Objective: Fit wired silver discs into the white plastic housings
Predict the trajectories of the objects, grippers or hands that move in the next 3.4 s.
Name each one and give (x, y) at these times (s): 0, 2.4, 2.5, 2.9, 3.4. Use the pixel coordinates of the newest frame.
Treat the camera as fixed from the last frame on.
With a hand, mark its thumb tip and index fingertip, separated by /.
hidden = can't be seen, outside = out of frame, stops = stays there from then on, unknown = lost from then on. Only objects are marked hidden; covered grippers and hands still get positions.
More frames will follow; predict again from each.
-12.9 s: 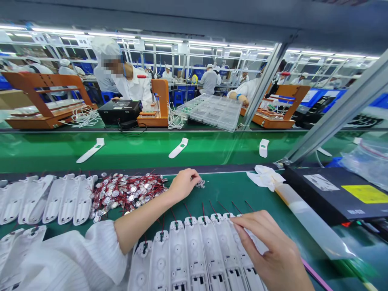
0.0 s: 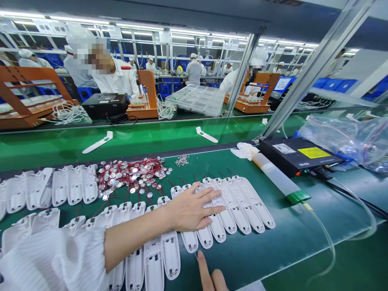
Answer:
pink plastic stick: hidden hidden (247, 199) (244, 182) (231, 162)
white plastic housing: (257, 202) (262, 200) (250, 187) (240, 175) (229, 162)
white plastic housing: (246, 205) (251, 202) (240, 194) (237, 185) (234, 175)
white plastic housing: (234, 206) (238, 204) (235, 201) (231, 193) (227, 183)
white plastic housing: (222, 208) (223, 205) (219, 204) (218, 200) (217, 194)
white plastic housing: (212, 218) (212, 211) (206, 205) (205, 202) (205, 199)
white plastic housing: (201, 227) (204, 227) (202, 222) (198, 215) (194, 205)
left hand: (213, 222)/(225, 209) (197, 225)/(218, 218) (200, 220)/(217, 219) unknown

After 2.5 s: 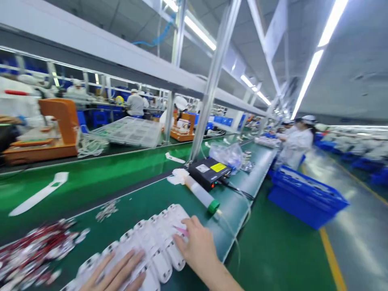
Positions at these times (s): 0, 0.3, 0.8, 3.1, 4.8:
large glue syringe with green cap: (201, 193) (201, 193) (201, 193) (213, 168) hidden
pink plastic stick: (181, 230) (178, 212) (167, 194) hidden (221, 176)
white plastic housing: (181, 217) (174, 206) (165, 194) (158, 181) (162, 178)
white plastic housing: (171, 229) (170, 220) (168, 209) (159, 189) (159, 189)
white plastic housing: (166, 241) (164, 233) (161, 223) (158, 193) (158, 193)
white plastic housing: (155, 252) (155, 246) (155, 237) (161, 213) (161, 213)
white plastic housing: (139, 263) (140, 258) (141, 252) (161, 224) (161, 224)
white plastic housing: outside (126, 286) (123, 273) hidden hidden
right hand: (180, 236)/(182, 228) (178, 216)/(181, 214) (167, 197)/(168, 194) (195, 164)/(197, 164) unknown

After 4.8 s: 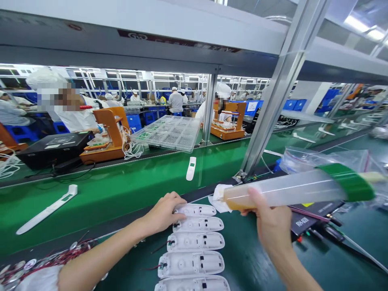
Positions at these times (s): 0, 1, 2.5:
white plastic housing: (196, 210) (181, 207) (183, 208)

